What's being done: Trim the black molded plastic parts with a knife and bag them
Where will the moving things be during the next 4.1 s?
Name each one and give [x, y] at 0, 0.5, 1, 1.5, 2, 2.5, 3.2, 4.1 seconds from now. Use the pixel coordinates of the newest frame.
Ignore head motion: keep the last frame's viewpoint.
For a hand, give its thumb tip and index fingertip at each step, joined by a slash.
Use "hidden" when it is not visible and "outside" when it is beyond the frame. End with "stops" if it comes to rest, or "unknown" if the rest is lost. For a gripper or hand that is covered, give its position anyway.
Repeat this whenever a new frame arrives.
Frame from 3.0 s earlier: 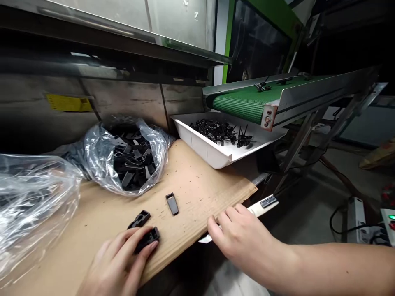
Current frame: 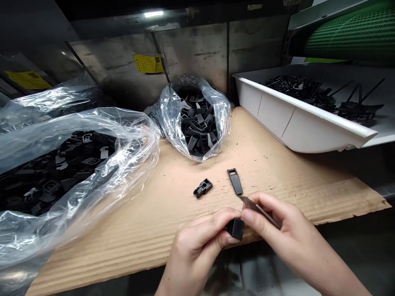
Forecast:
utility knife with pale handle: [260, 211] [250, 223] [265, 243] [253, 219] [246, 233] [271, 232] [253, 231] [259, 234]
blocky black plastic part: [236, 228] [236, 226] [226, 213] [231, 218] [231, 227] [233, 226] [235, 227] [244, 238]
left hand: [231, 233]/[247, 216] [229, 230]/[245, 214] [231, 225]/[230, 208] [232, 221]/[239, 215] [230, 227]/[241, 221] [231, 228]/[246, 224] [238, 230]/[247, 229] [231, 238]/[249, 235]
right hand: [242, 210]/[244, 223] [257, 227]/[248, 238] [277, 243]/[265, 251] [263, 229]/[248, 214] [254, 239]/[244, 255] [275, 254]/[257, 233] [259, 242]/[246, 229] [267, 238]/[264, 255]

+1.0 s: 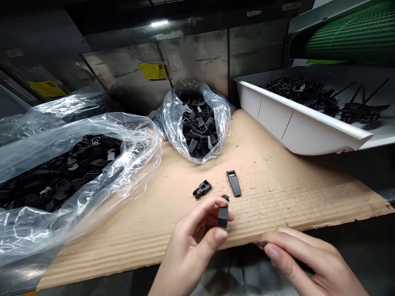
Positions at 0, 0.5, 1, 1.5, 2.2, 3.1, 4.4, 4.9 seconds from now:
utility knife with pale handle: [262, 244] [250, 220] [242, 233] [267, 233] [249, 232] [256, 235] hidden hidden
blocky black plastic part: [223, 213] [228, 218] [228, 226] [229, 226] [231, 226] [240, 238] [122, 199] hidden
left hand: [227, 224]/[227, 208] [229, 222]/[236, 215] [226, 227]/[237, 221] [228, 228]/[241, 224] [234, 230]/[242, 229] [228, 238]/[245, 235] [128, 203]/[128, 187] [195, 192]/[197, 185]
right hand: [273, 244]/[261, 252] [260, 231]/[245, 215] [250, 240]/[240, 254] [271, 255]/[253, 233] [255, 243]/[243, 230] [264, 239]/[260, 256] unknown

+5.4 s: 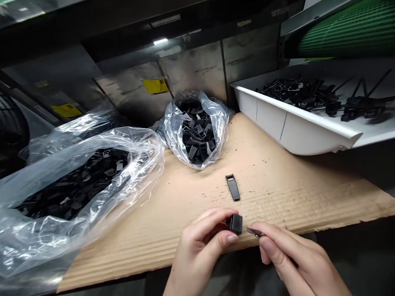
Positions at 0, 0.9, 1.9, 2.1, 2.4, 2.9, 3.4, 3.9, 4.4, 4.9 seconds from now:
utility knife with pale handle: hidden [271, 252] [251, 231] [251, 232] [270, 233] [279, 240] [256, 231] [253, 237] [254, 249] [261, 244]
blocky black plastic part: [234, 224] [235, 224] [238, 232] [239, 231] [238, 226] [229, 228] [235, 227] [237, 232] [239, 240] [235, 231]
left hand: [235, 233]/[239, 214] [231, 231]/[238, 216] [234, 238]/[241, 223] [234, 235]/[242, 220] [235, 235]/[240, 219] [220, 239]/[233, 223] [234, 231]/[242, 225] [235, 233]/[246, 228] [238, 237]/[249, 234] [236, 233]/[246, 231]

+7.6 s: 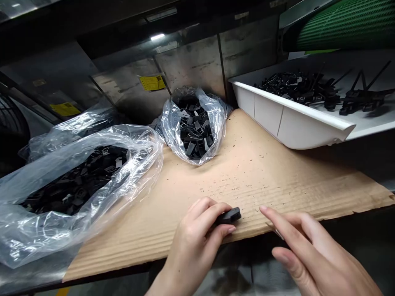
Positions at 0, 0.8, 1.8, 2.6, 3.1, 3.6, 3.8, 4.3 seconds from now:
utility knife with pale handle: hidden [245, 219] [249, 198] [253, 225] [262, 263] [305, 244] [262, 227] [259, 224]
flat tapered black plastic lever: [228, 216] [229, 215] [229, 215] [232, 221] [227, 221] [227, 223] [229, 225] [232, 227]
left hand: [227, 221]/[233, 215] [226, 223]/[232, 217] [226, 224]/[232, 217] [225, 223]/[238, 222] [222, 223]/[241, 224] [218, 231]/[234, 222] [219, 234]/[232, 222] [225, 239]/[234, 227]

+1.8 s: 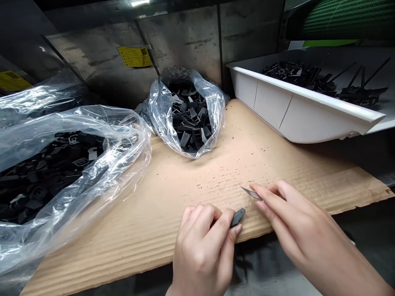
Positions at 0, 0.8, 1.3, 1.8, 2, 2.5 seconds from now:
utility knife with pale handle: [255, 195] [257, 223] [270, 265] [323, 246] [274, 228] [268, 225]
flat tapered black plastic lever: [236, 217] [241, 224] [234, 224] [234, 226] [236, 230] [239, 232]
left hand: [229, 224]/[236, 216] [229, 224]/[244, 222] [226, 224]/[247, 224] [221, 233]/[240, 223] [223, 237]/[240, 224] [229, 241]/[241, 229]
right hand: [263, 207]/[247, 193] [265, 232]/[263, 255] [278, 264]/[253, 266] [290, 242]/[280, 228] [258, 227]/[242, 220] [251, 228]/[237, 236]

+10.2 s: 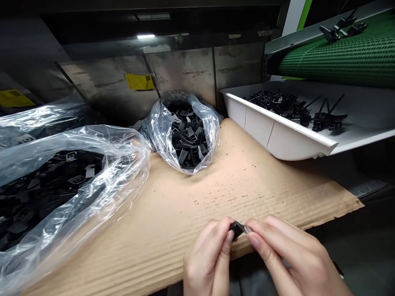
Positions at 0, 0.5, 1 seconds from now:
utility knife with pale handle: [246, 229] [251, 242] [252, 237]
right hand: [255, 234]/[247, 246] [259, 249]/[246, 244] [260, 248]/[249, 249]

